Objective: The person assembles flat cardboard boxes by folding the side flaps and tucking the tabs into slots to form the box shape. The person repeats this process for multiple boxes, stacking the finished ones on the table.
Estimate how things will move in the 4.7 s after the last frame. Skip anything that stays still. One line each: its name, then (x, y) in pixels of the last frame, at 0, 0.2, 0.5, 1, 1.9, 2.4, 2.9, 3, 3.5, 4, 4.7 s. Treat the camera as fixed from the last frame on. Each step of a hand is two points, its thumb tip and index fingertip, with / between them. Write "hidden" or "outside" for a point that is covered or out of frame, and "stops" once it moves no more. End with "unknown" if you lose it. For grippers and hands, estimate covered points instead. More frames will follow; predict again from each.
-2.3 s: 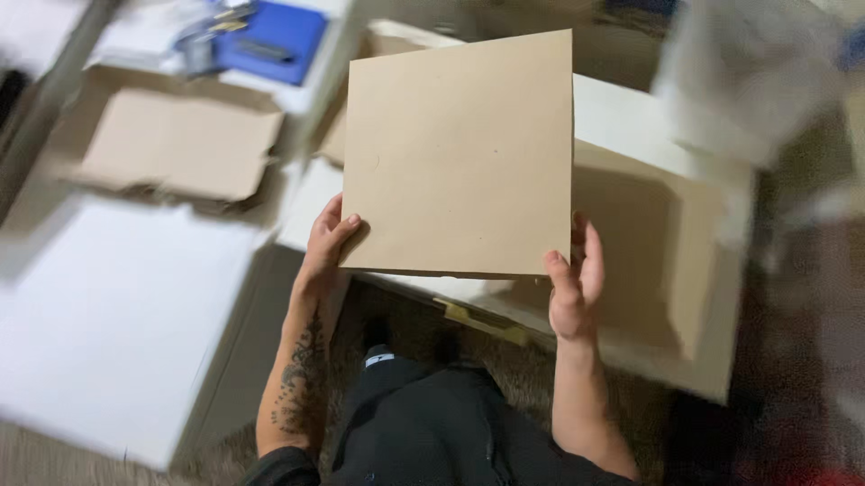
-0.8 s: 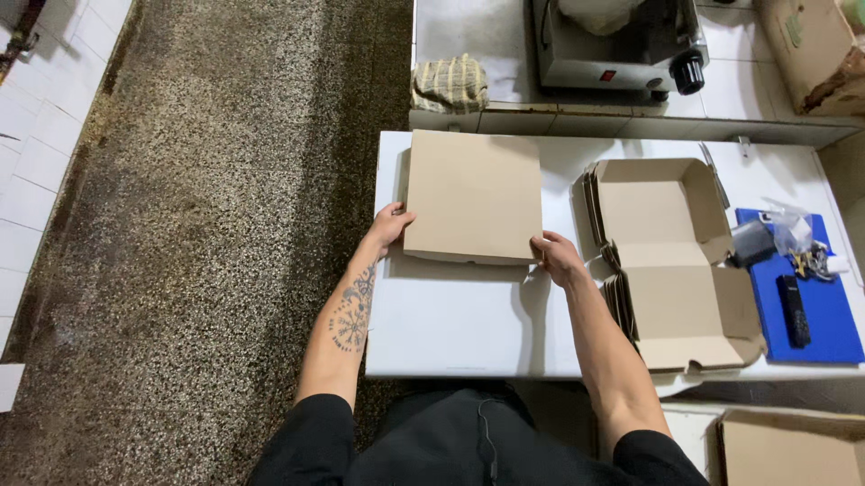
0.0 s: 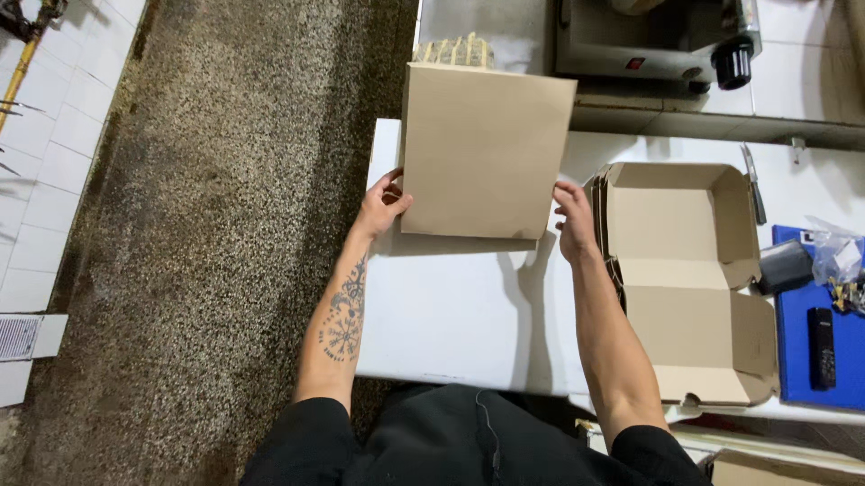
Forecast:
brown cardboard pizza box lid: (484, 153) (487, 179) (490, 284) (466, 312) (464, 304) (466, 309) (446, 332) (440, 326) (436, 325) (447, 318) (447, 318)
left hand: (412, 195)/(400, 169) (405, 226)/(395, 202) (393, 278)/(392, 248) (396, 309)/(399, 277) (494, 333)/(485, 297) (489, 342)/(483, 297) (437, 362)/(474, 358) (442, 351)/(471, 352) (482, 359)/(468, 308) (494, 349)/(482, 298) (492, 350)/(481, 299)
right hand: (554, 188)/(556, 182) (579, 206)/(571, 207) (581, 286)/(573, 271) (533, 338)/(544, 320) (527, 392)/(540, 374) (535, 398)/(546, 368) (557, 374)/(568, 350) (551, 372)/(557, 348) (521, 384)/(517, 371) (516, 399)/(528, 375) (512, 399)/(533, 370)

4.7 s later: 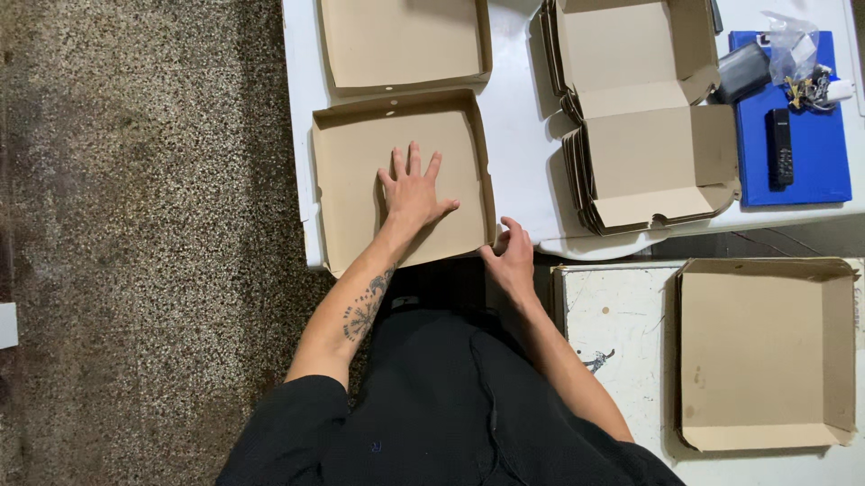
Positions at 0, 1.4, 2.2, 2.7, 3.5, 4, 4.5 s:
brown cardboard pizza box lid: (404, 182) (402, 186) (412, 171) (408, 168) (411, 171) (427, 226) (386, 209)
left hand: (457, 205)/(437, 155) (448, 222)/(447, 167) (435, 190)/(423, 168) (433, 181)/(423, 155) (431, 190)/(425, 162) (436, 269)/(446, 231) (403, 238)/(410, 199)
right hand: (485, 251)/(502, 221) (506, 236)/(510, 211) (500, 231)/(504, 216) (496, 238)/(504, 215) (520, 234)/(521, 202) (517, 202)/(532, 174) (480, 211)/(491, 172)

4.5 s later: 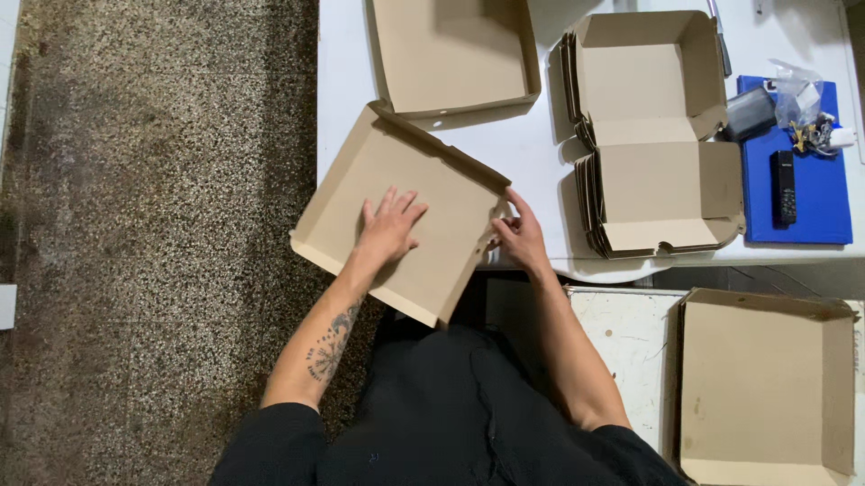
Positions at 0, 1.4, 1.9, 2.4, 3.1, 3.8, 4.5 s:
brown cardboard pizza box lid: (403, 215) (374, 204) (378, 204) (384, 206) (383, 181) (551, 195) (776, 385)
left hand: (417, 245)/(426, 208) (389, 236)/(398, 202) (389, 236)/(398, 203) (352, 207)/(349, 182) (278, 196)/(276, 181) (461, 174)/(475, 141) (728, 293)/(742, 284)
right hand: (493, 223)/(507, 187) (483, 192)/(486, 175) (496, 176)/(491, 169) (489, 195)/(489, 191) (462, 203)/(460, 201) (593, 303)/(606, 290) outside

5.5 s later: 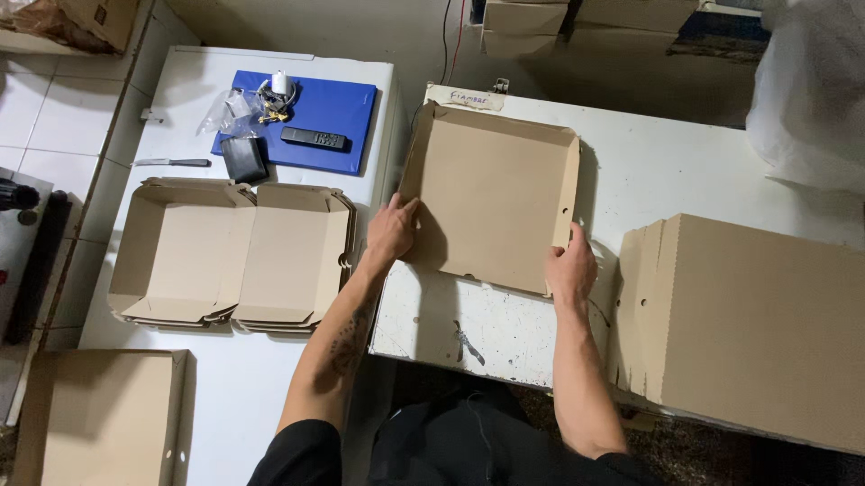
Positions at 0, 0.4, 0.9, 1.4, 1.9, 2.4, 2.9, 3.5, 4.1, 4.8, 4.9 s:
brown cardboard pizza box base: (103, 423) (103, 423) (103, 423) (103, 423) (103, 423) (117, 429) (178, 446) (193, 451) stops
left hand: (409, 227)/(417, 203) (408, 231)/(396, 186) (411, 226)/(402, 193) (384, 248)/(370, 224) (210, 421)/(200, 418) outside/(174, 481) outside (258, 447)/(263, 444) (259, 447)/(263, 442) (264, 425)/(261, 412) (265, 419)/(265, 408)
right hand: (562, 252)/(572, 226) (555, 252)/(569, 227) (555, 254)/(574, 228) (530, 261)/(541, 236) (339, 334)/(327, 331) (241, 424)/(227, 426) (257, 411)/(231, 397) (268, 406)/(242, 379) (270, 406)/(242, 383) (261, 413)/(236, 389) (263, 411)/(237, 386)

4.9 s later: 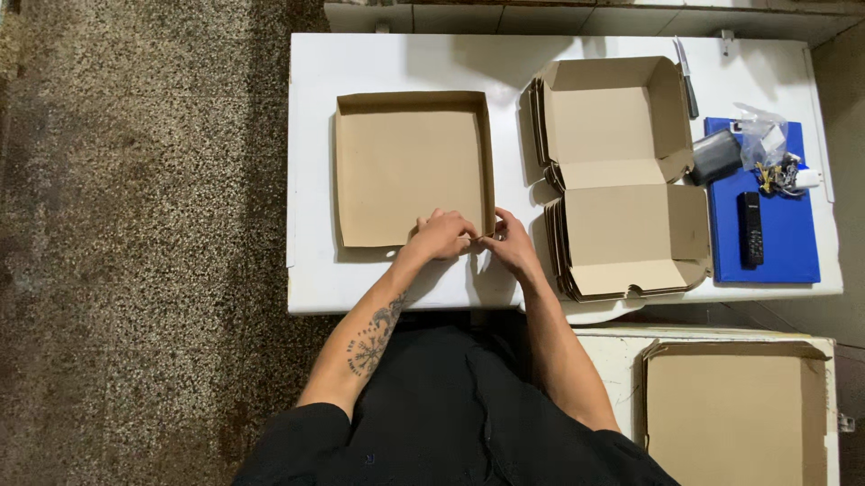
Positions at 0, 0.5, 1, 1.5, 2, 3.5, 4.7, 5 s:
brown cardboard pizza box base: (415, 170) (416, 169) (403, 196) (387, 195) (394, 192) (395, 189) (400, 190) (382, 190)
left hand: (469, 243)/(476, 239) (473, 250)/(476, 245) (431, 254)/(402, 259) (438, 239)/(431, 215) (458, 242)/(448, 219) (431, 247)/(437, 225) (449, 251)/(444, 207) (399, 265)/(423, 221)
right hand: (482, 243)/(494, 208) (483, 246)/(491, 210) (502, 229)/(525, 195) (485, 235)/(484, 224) (475, 248)/(487, 219) (491, 235)/(492, 220) (488, 242)/(491, 213) (490, 232)/(499, 211)

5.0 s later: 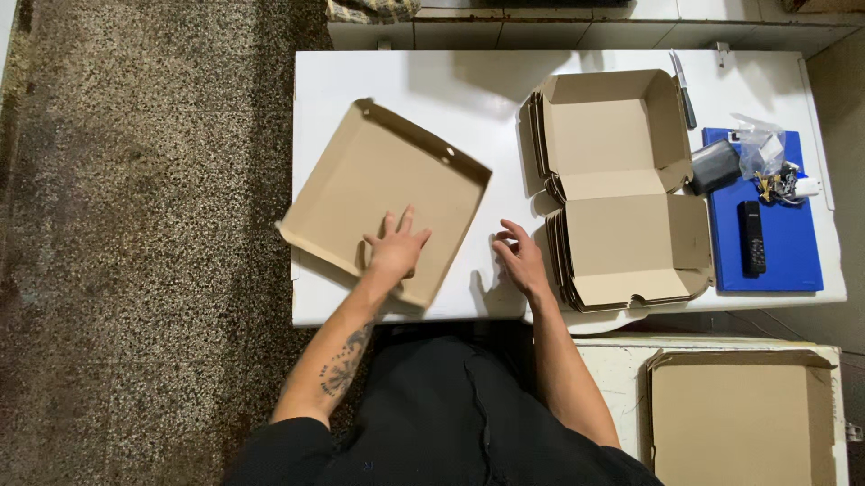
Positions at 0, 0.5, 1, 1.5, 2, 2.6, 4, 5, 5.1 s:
brown cardboard pizza box base: (385, 201) (375, 217) stops
left hand: (402, 276)/(425, 232) (423, 270)/(411, 236) (422, 270)/(412, 236) (422, 270)/(412, 236) (422, 271)/(411, 236) (422, 269)/(409, 240) (463, 260)/(469, 253) (460, 262)/(466, 255) (449, 277)/(459, 269)
right hand: (492, 242)/(500, 221) (476, 247)/(478, 236) (479, 254)/(480, 241) (477, 253)/(478, 241) (475, 260)/(480, 236) (476, 251)/(479, 230) (470, 254)/(474, 236) (489, 246)/(478, 229) (486, 248)/(480, 224)

